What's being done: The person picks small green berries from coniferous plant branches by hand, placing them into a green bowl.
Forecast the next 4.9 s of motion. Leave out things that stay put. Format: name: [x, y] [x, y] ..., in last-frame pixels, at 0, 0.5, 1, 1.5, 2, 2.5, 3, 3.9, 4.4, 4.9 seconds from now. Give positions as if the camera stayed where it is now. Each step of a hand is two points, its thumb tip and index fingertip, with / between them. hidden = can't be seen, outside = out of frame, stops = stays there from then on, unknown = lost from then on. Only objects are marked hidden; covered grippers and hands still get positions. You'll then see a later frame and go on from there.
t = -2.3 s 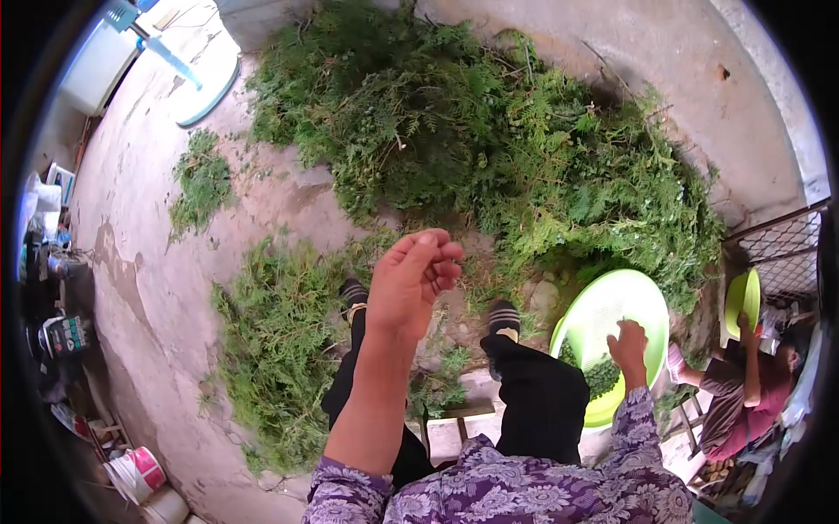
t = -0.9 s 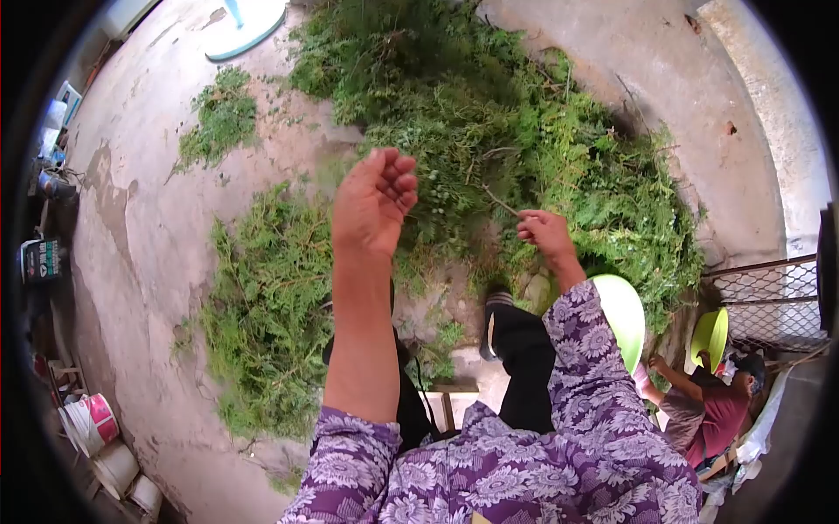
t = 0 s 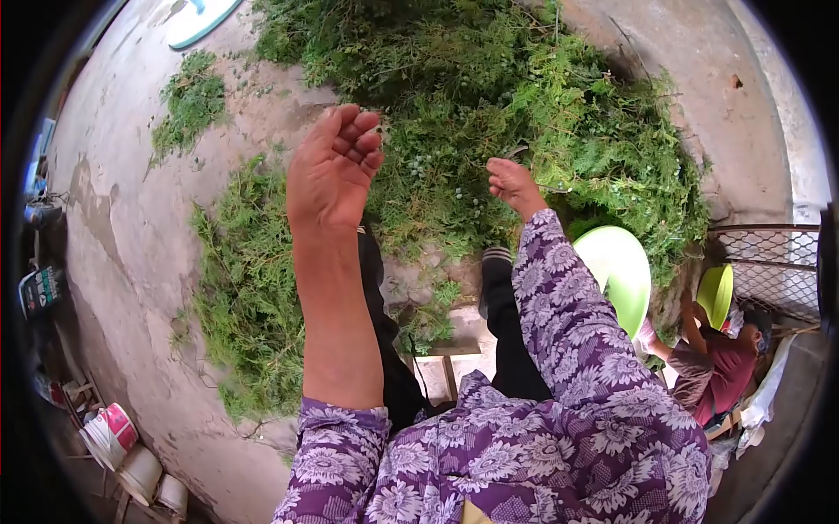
large conifer branch with long woody stem: [452, 177] [442, 164] [475, 128] [641, 125] [603, 151] [670, 157] [683, 163] [563, 138] [586, 134] [583, 133]
left hand: [329, 111]/[351, 112] [322, 116]/[343, 113] [358, 113]/[370, 109] [473, 140]/[468, 110] [459, 105]/[470, 120] [483, 103]/[496, 120] [504, 119]/[509, 124] [435, 106]/[448, 108] [455, 106]/[473, 108] [455, 106]/[474, 111]
right hand: [490, 163]/[489, 160] [488, 137]/[480, 136] [584, 111]/[561, 95] [600, 125]/[569, 100] [561, 165]/[553, 128] [532, 188]/[526, 165] [544, 180]/[540, 176] [597, 149]/[587, 141] [540, 158]/[548, 144] [531, 164]/[543, 149]

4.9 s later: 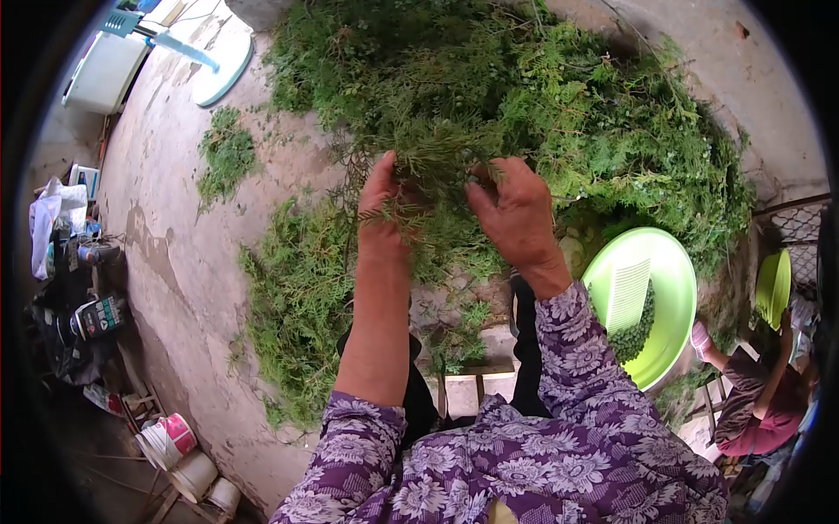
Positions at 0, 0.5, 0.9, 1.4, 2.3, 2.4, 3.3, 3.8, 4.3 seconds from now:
large conifer branch with long woody stem: [422, 170] [388, 178] [397, 186] [393, 196] [389, 197] [379, 200] [387, 202] [359, 202] [381, 201]
left hand: [385, 152]/[408, 150] [343, 174]/[373, 157] [357, 176]/[387, 159] [372, 182]/[378, 165] [347, 173]/[362, 156] [340, 177]/[357, 157] [357, 158]/[378, 161] [323, 182]/[341, 169] [358, 165]/[375, 170]
right hand: [475, 191]/[485, 171] [471, 199]/[468, 189] [451, 186]/[449, 185] [447, 230]/[441, 230] [466, 201]/[465, 200] [465, 212]/[466, 210] [457, 208]/[449, 211] [519, 163]/[513, 161] [493, 173]/[481, 181]

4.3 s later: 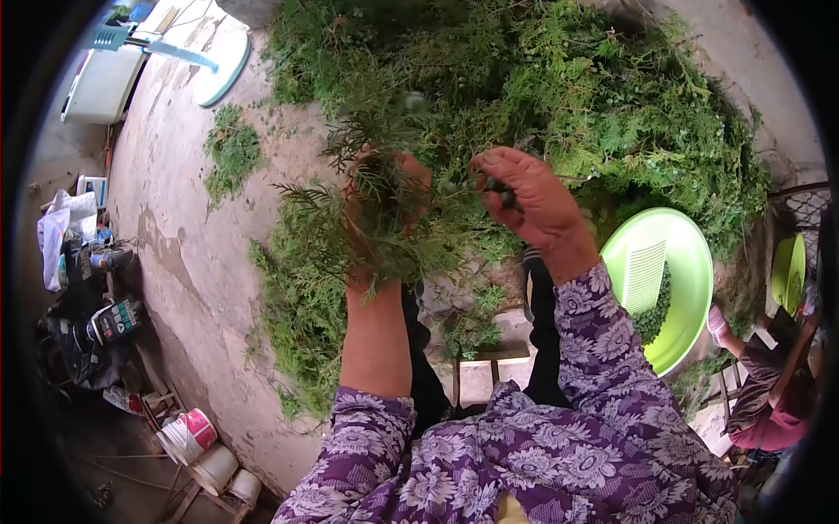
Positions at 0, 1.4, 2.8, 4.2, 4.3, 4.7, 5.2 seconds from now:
large conifer branch with long woody stem: [378, 190] [387, 197] [393, 205] [384, 176] stops
handful of small green berries: [506, 198] [533, 169] [548, 167] [494, 216] [490, 220] [489, 221] [479, 234]
left hand: [352, 155]/[369, 159] [381, 148]/[405, 157] [376, 159]/[395, 163] [353, 160]/[360, 144] [350, 156]/[363, 146] [348, 152]/[370, 143] [344, 150]/[363, 145]
right hand: [493, 155]/[481, 164] [523, 140]/[513, 144] [548, 141]/[536, 144] [465, 204]/[461, 198] [472, 196]/[467, 193] [472, 195]/[461, 190] [451, 212]/[448, 204]

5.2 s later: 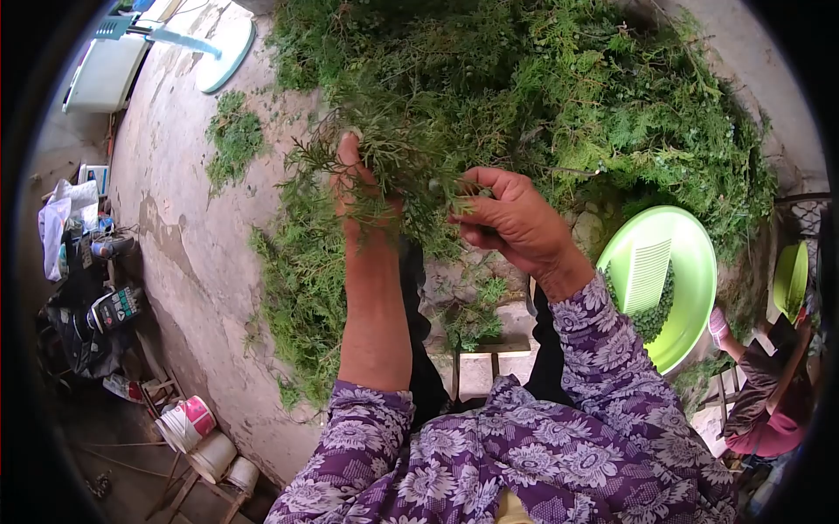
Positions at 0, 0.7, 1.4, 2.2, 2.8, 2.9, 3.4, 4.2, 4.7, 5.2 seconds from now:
large conifer branch with long woody stem: [387, 164] [374, 159] [387, 166] [366, 157] [380, 162] [380, 162] [349, 161] [396, 431] [344, 512] [232, 363]
handful of small green berries: [485, 225] [516, 198] [490, 180] [470, 244] [482, 227] [477, 230] [487, 223] [672, 297] hidden hidden
left hand: [347, 136]/[367, 131] [330, 143]/[349, 134] [360, 133]/[380, 143] [324, 150]/[339, 145] [348, 140]/[371, 138] [352, 140]/[369, 139] [307, 151]/[327, 138] [367, 397]/[399, 373] [315, 520]/[324, 503] [226, 359]/[230, 351]
right hand: [457, 202]/[454, 193] [497, 160]/[489, 163] [451, 179]/[454, 167] [451, 222]/[443, 224] [458, 185]/[447, 198] [455, 192]/[444, 207] [476, 188]/[440, 199] [691, 276]/[682, 266] [683, 356]/[705, 344] [679, 348]/[667, 344]

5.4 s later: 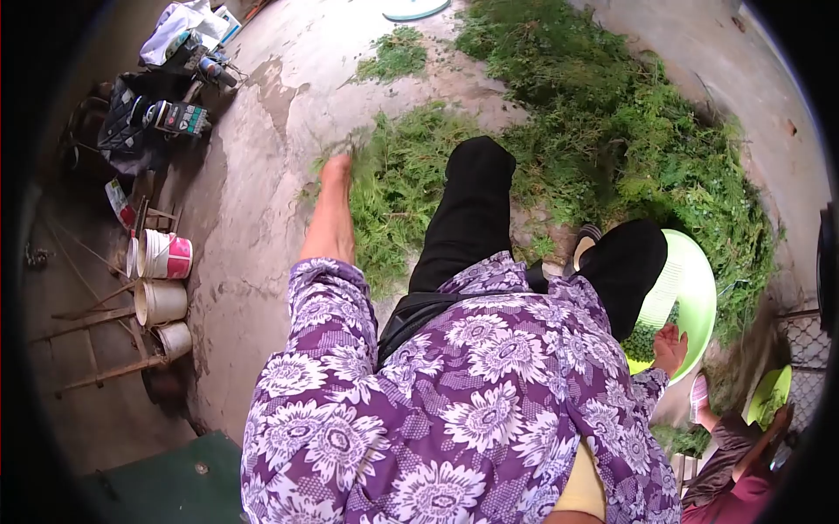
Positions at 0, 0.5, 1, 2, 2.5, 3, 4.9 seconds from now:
small conifer sprig: hidden hidden hidden hidden hidden [532, 159] [568, 127]
left hand: [341, 155]/[342, 157] [397, 138]/[395, 144] [532, 153]/[535, 159] [511, 82]/[516, 90] [522, 62]/[530, 69] [505, 51]/[513, 57] [566, 77]/[568, 81]
right hand: [684, 332]/[676, 326] [690, 311]/[682, 304] [692, 298]/[684, 292] [608, 145]/[603, 146] [528, 174]/[532, 175] [540, 161]/[540, 161] [585, 95]/[584, 98]

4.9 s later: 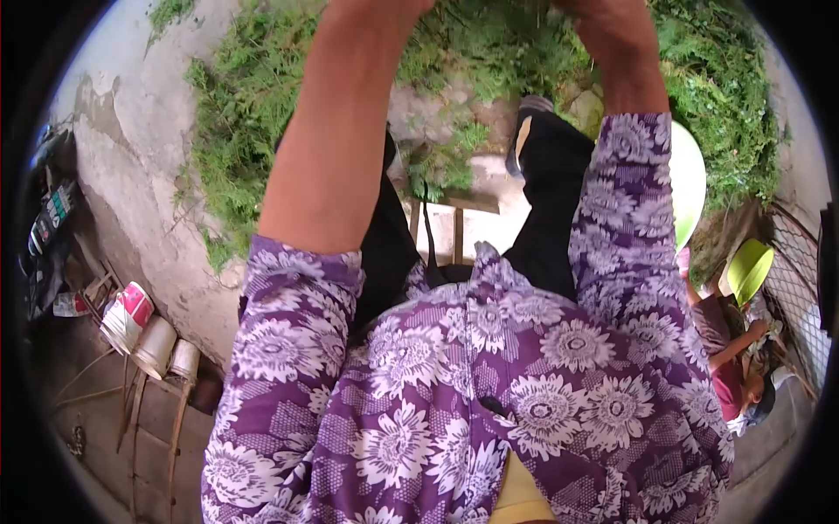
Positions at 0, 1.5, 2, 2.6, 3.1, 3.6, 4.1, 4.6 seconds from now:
small conifer sprig: [485, 26] outside outside outside outside outside outside outside

